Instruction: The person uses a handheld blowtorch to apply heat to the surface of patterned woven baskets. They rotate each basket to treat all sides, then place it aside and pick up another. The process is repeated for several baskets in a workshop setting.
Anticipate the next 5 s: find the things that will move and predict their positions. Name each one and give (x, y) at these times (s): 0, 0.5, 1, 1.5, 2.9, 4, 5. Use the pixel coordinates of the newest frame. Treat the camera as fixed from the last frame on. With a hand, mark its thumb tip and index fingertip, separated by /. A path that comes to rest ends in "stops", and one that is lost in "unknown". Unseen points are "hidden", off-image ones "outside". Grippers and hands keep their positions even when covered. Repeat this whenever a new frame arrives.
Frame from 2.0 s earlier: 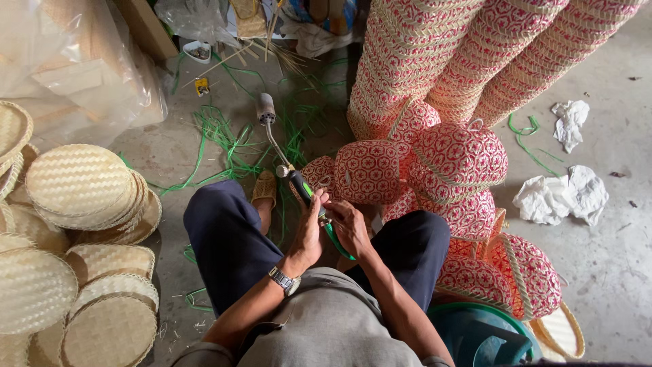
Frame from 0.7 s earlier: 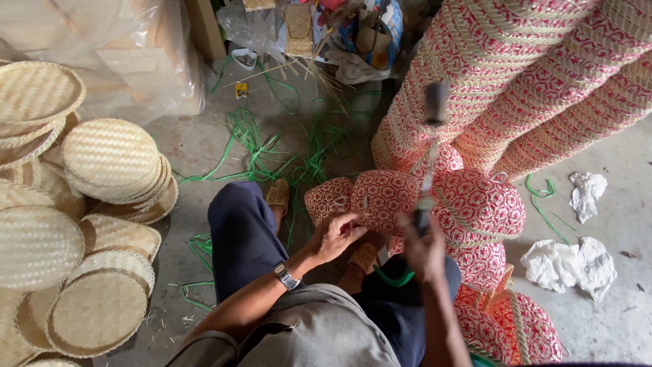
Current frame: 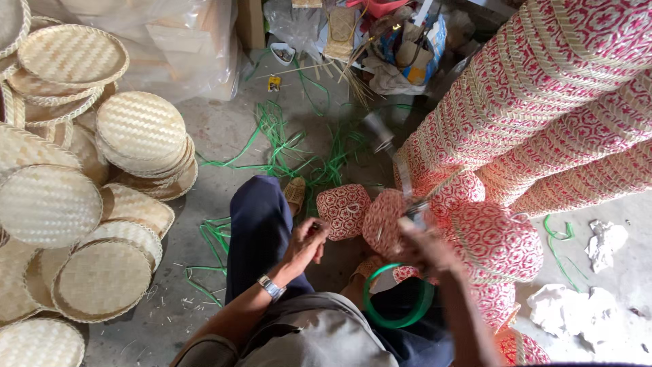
gas blowtorch with black handle: (406, 191) (400, 205) (525, 163) (384, 82) (415, 169) (462, 226) (489, 182)
red lighter: (317, 226) (322, 229) (388, 233) (394, 191) hidden (348, 236) (365, 200)
green gas hose: (397, 322) (369, 297) (445, 236) (498, 211) (434, 327) (514, 346) (432, 289)
left hand: (326, 230)/(328, 230) (338, 231)/(336, 234) (410, 251)/(415, 214) (418, 195)/(413, 165) (422, 172)/(423, 176) (365, 238)/(366, 238) (385, 208)/(393, 193)
right hand: (411, 232)/(413, 249) (384, 232)/(384, 243) (479, 176)/(496, 182) (444, 130)/(448, 114) (411, 351)/(434, 308) (457, 250)/(480, 255) (504, 192)/(469, 204)

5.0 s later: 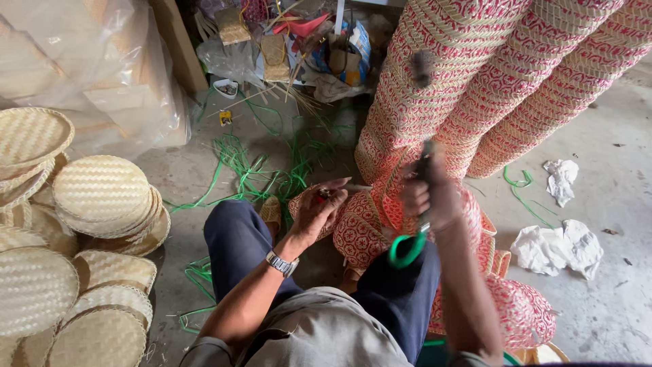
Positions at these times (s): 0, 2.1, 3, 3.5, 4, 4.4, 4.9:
gas blowtorch with black handle: (425, 148) hidden (368, 157) (394, 207) (415, 206) (397, 202) (403, 205)
red lighter: (322, 195) hidden (373, 192) (391, 235) (357, 204) (369, 224) hidden
green gas hose: (404, 259) (480, 232) (475, 263) (485, 326) (438, 307) (486, 315) (451, 299)
right hand: (441, 154)/(414, 173) (477, 275)/(476, 288) (512, 279)/(508, 259) (397, 249)/(414, 227) (403, 241)/(412, 247) (391, 242)/(399, 239) (484, 305)/(493, 293)

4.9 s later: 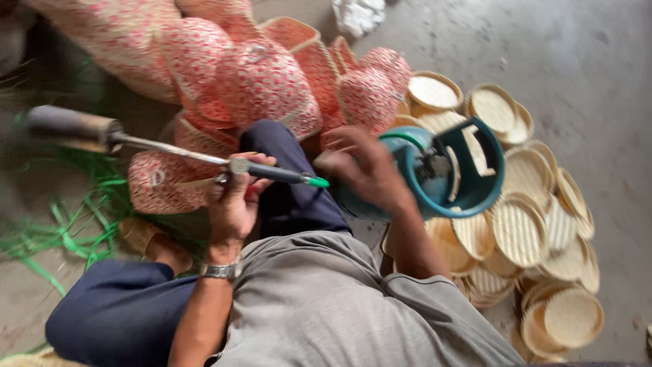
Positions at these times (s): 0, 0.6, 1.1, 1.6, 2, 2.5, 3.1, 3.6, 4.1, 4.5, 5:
gas blowtorch with black handle: (194, 156) (204, 154) (205, 152) (215, 150) (163, 86) (164, 124) (200, 113) (211, 103) (209, 104) (210, 108) (212, 111)
red lighter: hidden hidden hidden hidden (226, 144) hidden hidden (260, 151) (258, 156) (257, 160) hidden
green gas hose: (320, 182) (377, 149) (373, 145) (372, 153) (375, 149) (299, 182) (312, 188) (317, 191) stops
left hand: (239, 170)/(252, 159) (253, 172)/(262, 158) (250, 169)/(260, 156) (248, 164)/(258, 152) (213, 120)/(219, 101) (220, 145)/(229, 132) (261, 146)/(263, 135) (274, 151)/(267, 130) (270, 155)/(264, 129) (269, 155)/(264, 130) (269, 153)/(269, 134)
right hand: (343, 161)/(342, 141) (430, 150)/(435, 153) (428, 165)/(431, 159) (436, 150)/(440, 138) (252, 153)/(250, 122) (230, 141)/(245, 121) (220, 135)/(264, 134) (239, 125)/(270, 132) (244, 124)/(271, 132) (240, 126)/(272, 133) (238, 130)/(270, 132)

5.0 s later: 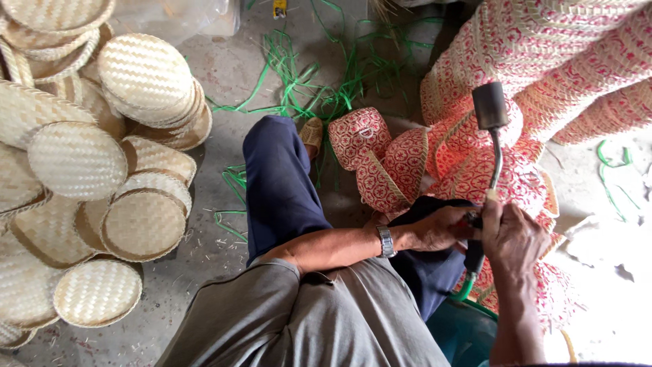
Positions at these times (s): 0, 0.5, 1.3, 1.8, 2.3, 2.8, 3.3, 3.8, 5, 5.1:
gas blowtorch with black handle: (496, 173) (487, 174) (477, 165) (472, 166) (480, 170) (476, 171) (467, 173) (471, 171) (534, 177) (558, 186)
red lighter: hidden hidden (458, 209) (461, 208) (428, 138) (425, 97) (433, 93) (431, 95) outside outside
green gas hose: (464, 294) (468, 297) (510, 317) (518, 321) (518, 327) (521, 333) (526, 337) (530, 334) (539, 333) (548, 343)
left hand: (484, 234)/(492, 224) (465, 207)/(472, 191) (473, 224)/(485, 201) (475, 217)/(490, 202) (432, 144)/(441, 137) (435, 97)/(440, 105) (443, 68)/(434, 101) (431, 76)/(432, 101) outside outside
right hand: (495, 202)/(499, 226) (460, 222)/(469, 226) (456, 218)/(456, 219) (453, 217)/(453, 213) (460, 215)/(459, 229) (462, 219)/(457, 233) (459, 221)/(454, 234) (463, 219)/(457, 229) (491, 222)/(495, 218) (505, 234)/(512, 225)

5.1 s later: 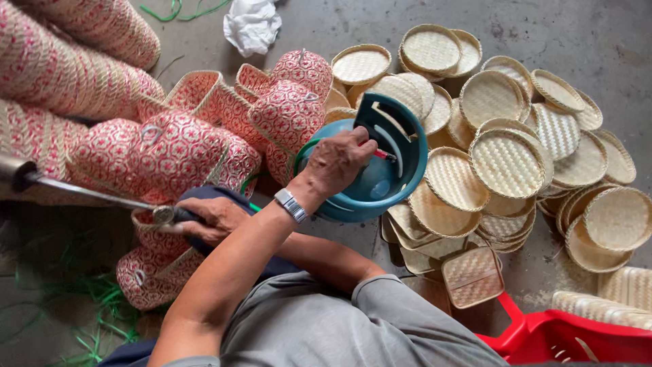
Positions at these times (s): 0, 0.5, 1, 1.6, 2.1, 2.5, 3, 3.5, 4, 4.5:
gas blowtorch with black handle: (102, 196) (91, 204) (101, 196) (75, 229) (88, 283) (99, 284) (105, 281) (110, 281) (109, 277) (126, 258)
red lighter: (382, 154) (397, 120) hidden hidden hidden hidden hidden hidden hidden hidden
green gas hose: (303, 151) (311, 140) (311, 143) (292, 166) (289, 186) (282, 192) (285, 191) (281, 191) (282, 191) (276, 191)
left hand: (362, 152)/(365, 150) (385, 119)/(387, 114) (388, 134)/(387, 119) (168, 232)/(134, 221) (160, 271)/(130, 271) (162, 273)/(135, 273) (163, 273)/(135, 273) (163, 275)/(139, 275) (164, 272)/(136, 272) (166, 289)/(129, 291)
right hand: (177, 231)/(172, 212) (172, 229)/(163, 209) (175, 227)/(165, 210) (180, 241)/(177, 231) (179, 267)/(176, 249) (182, 267)/(178, 249) (189, 260)/(185, 243) (191, 260)/(186, 243) (192, 257)/(186, 239) (186, 257)/(186, 241)

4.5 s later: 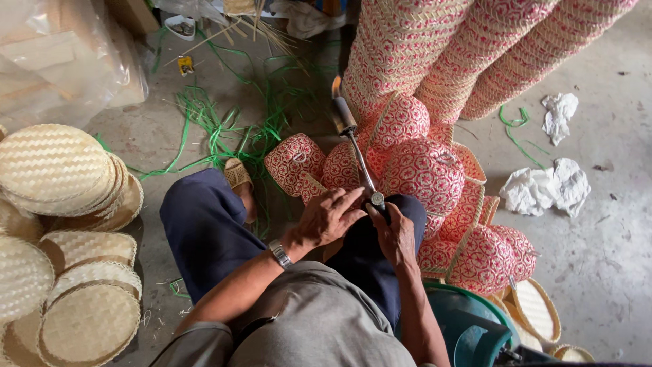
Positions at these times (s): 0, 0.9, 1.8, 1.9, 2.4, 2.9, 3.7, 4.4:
left hand: (365, 214)/(362, 186) (377, 209)/(379, 190) (376, 212)/(375, 185) (374, 213)/(374, 185) (363, 214)/(360, 187) (377, 217)/(376, 187) (379, 212)/(380, 190) (380, 212)/(380, 191)

